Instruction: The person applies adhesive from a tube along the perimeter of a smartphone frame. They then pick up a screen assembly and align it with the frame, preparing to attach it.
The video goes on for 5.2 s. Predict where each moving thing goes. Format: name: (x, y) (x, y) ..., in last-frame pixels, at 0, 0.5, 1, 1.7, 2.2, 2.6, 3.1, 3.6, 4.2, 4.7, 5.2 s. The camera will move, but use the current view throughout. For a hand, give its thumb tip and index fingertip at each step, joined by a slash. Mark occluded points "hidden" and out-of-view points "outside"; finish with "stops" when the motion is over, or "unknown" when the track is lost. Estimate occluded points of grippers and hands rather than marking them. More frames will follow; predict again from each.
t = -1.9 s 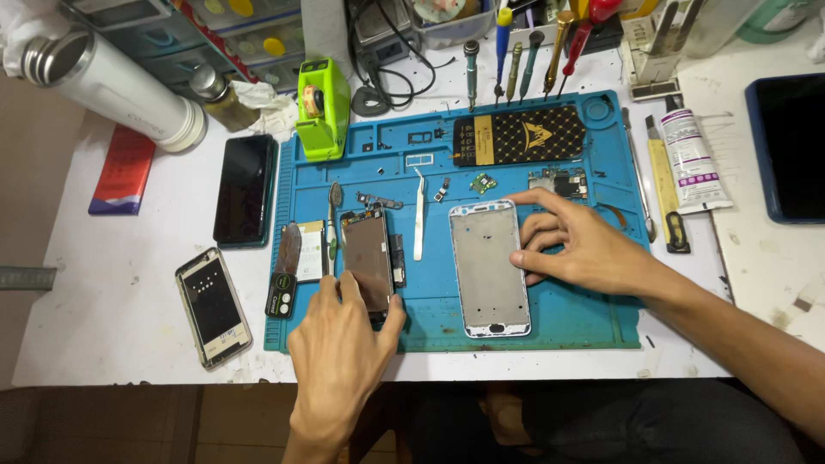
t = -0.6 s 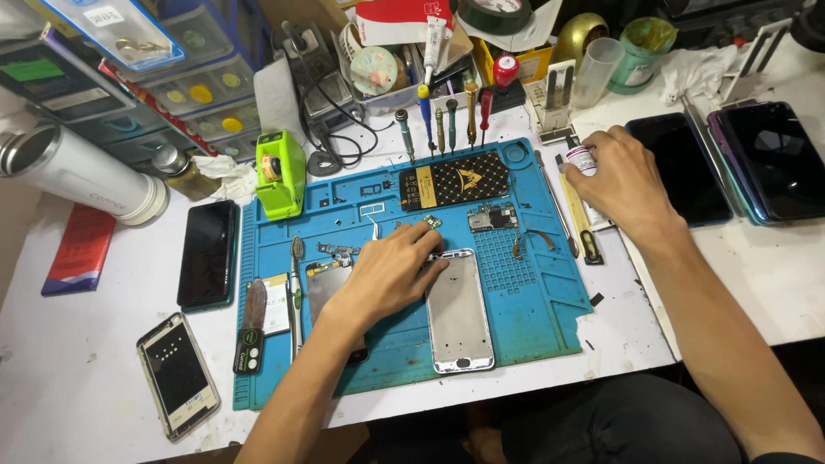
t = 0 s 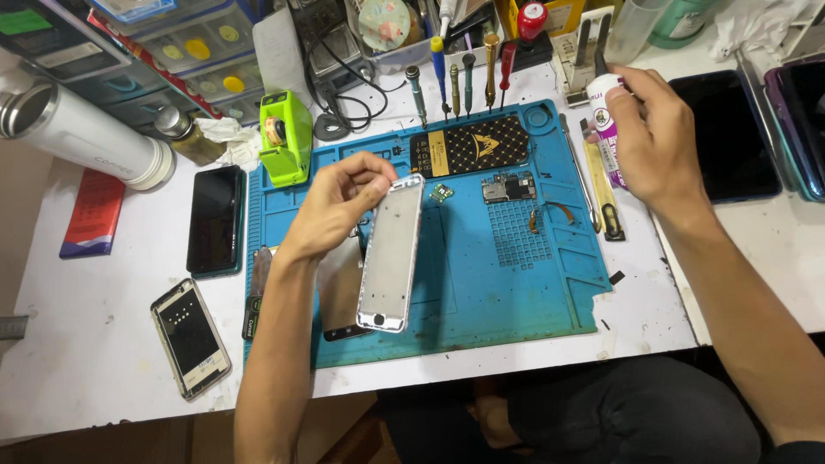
white smartphone frame: (391, 254) (473, 277) stops
white and purple adhesive tube: (614, 130) (543, 207) (506, 239) (502, 233) (505, 224) (506, 223) (502, 230) (498, 228) (498, 230) (497, 229) (508, 219)
small black tube cap: (601, 64) (490, 167) hidden hidden hidden hidden hidden hidden hidden hidden (410, 237)
left hand: (397, 187)/(399, 190) (449, 212)/(455, 211) (457, 219)/(463, 214) (447, 218)/(448, 217) (434, 202)/(428, 224) (425, 225)/(421, 214) (440, 216)/(442, 217) (437, 210)/(442, 216) (438, 210)/(438, 219) (436, 208)/(436, 217) (404, 192)/(406, 203)
right hand: (616, 88)/(608, 62) (525, 182)/(499, 170) (489, 221)/(464, 225) (475, 236)/(459, 198) (481, 233)/(467, 200) (482, 226)/(468, 196) (476, 233)/(462, 206) (475, 229)/(460, 202) (473, 229)/(459, 204) (473, 228)/(460, 201) (478, 219)/(468, 193)

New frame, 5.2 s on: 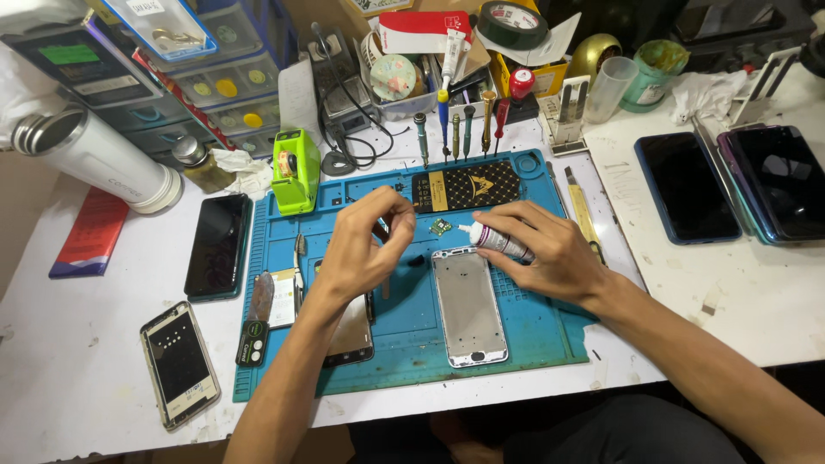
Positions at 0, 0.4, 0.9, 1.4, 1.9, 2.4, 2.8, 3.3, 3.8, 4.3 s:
white and purple adhesive tube: (509, 246) (505, 249) (502, 255) (505, 257) (500, 259) (497, 260) (508, 248) (494, 237) (401, 201) (373, 213)
left hand: (413, 220)/(414, 231) (424, 217)/(423, 232) (445, 236)/(448, 234) (446, 237)/(452, 240) (445, 244)/(453, 249) (435, 233)/(441, 245) (399, 201)/(408, 210) (482, 284)/(478, 239) (381, 184)/(390, 203) (361, 187)/(383, 206)
right hand: (479, 249)/(471, 224) (481, 251)/(470, 223) (474, 258)/(463, 229) (476, 258)/(468, 233) (474, 262)/(466, 238) (472, 262)/(462, 238) (486, 255)/(486, 219) (508, 235)/(528, 198) (470, 277)/(470, 248) (475, 253)/(482, 240)

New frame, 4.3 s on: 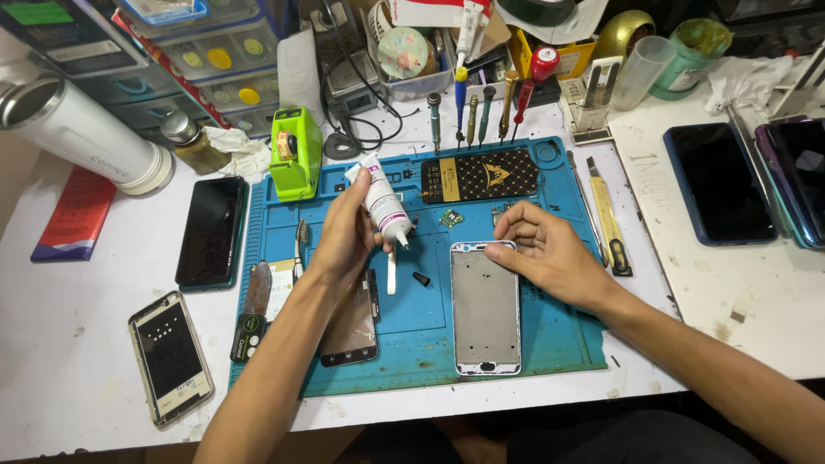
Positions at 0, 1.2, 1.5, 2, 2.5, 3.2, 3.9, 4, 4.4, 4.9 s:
white and purple adhesive tube: (382, 202) (392, 222) (398, 233) (404, 245) (407, 249) (409, 247) (414, 250) stops
left hand: (370, 174)/(392, 195) (401, 213)/(405, 208) (411, 221)/(412, 214) (423, 232)/(418, 227) (424, 237)/(418, 233) (426, 239)/(420, 236) (431, 240)/(423, 237) (431, 240)/(423, 238) (433, 244)/(426, 238) (435, 245)/(428, 238)
right hand: (491, 248)/(500, 234) (472, 271)/(472, 275) (472, 270)/(470, 272) (472, 270)/(468, 272) (471, 270)/(471, 273) (473, 271)/(473, 271) (470, 270)/(470, 273) stops

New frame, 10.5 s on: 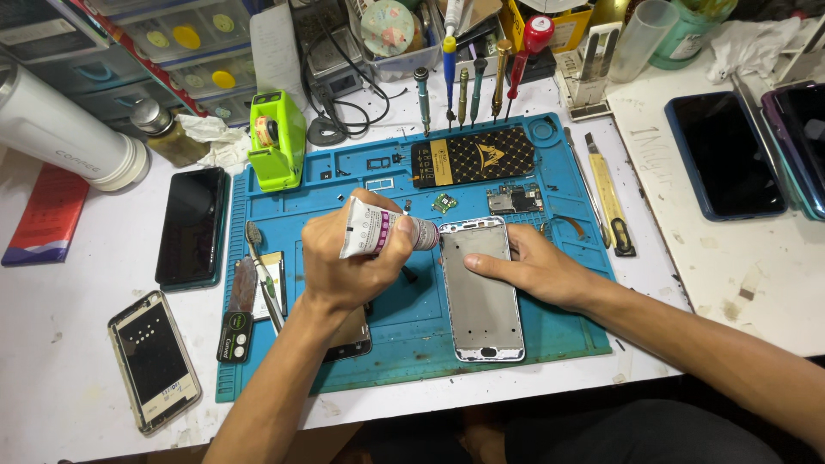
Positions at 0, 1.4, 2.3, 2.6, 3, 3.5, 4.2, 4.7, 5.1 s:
left hand: (403, 213)/(398, 216) (405, 213)/(401, 217) (406, 212)/(404, 215) (408, 213)/(406, 217) (409, 215)/(407, 219) (416, 220)/(411, 224) (417, 220)/(412, 223) stops

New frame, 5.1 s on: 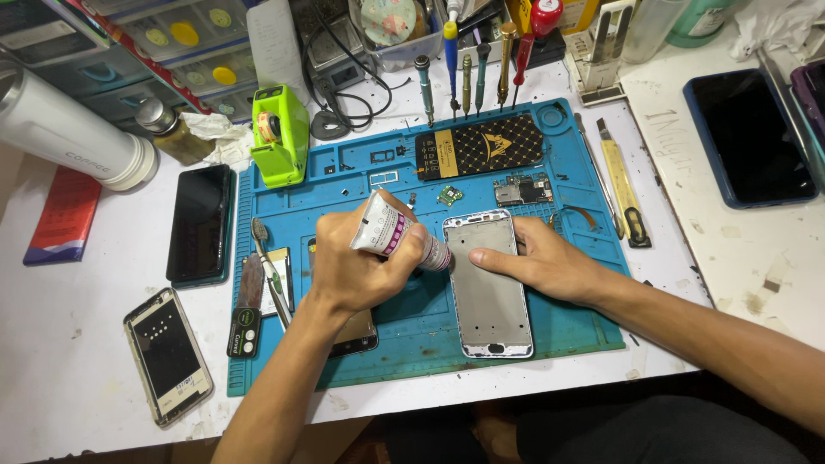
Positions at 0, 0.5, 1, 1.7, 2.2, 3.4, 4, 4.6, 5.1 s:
white smartphone frame: (489, 284) (490, 283) (490, 284) (490, 283) (481, 281) (487, 245) stops
white and purple adhesive tube: (398, 236) (401, 238) (402, 240) (403, 242) (368, 193) (388, 231) stops
left hand: (418, 224)/(412, 228) (421, 227)/(416, 227) (422, 230)/(418, 231) (426, 231)/(421, 236) (350, 164)/(386, 187) (392, 234)/(404, 230) (398, 236)/(409, 230) stops
right hand: (468, 257)/(464, 253) (469, 256)/(465, 252) (470, 256)/(468, 253) (469, 256)/(468, 254) (473, 281)/(461, 251) (485, 255)/(469, 215) stops

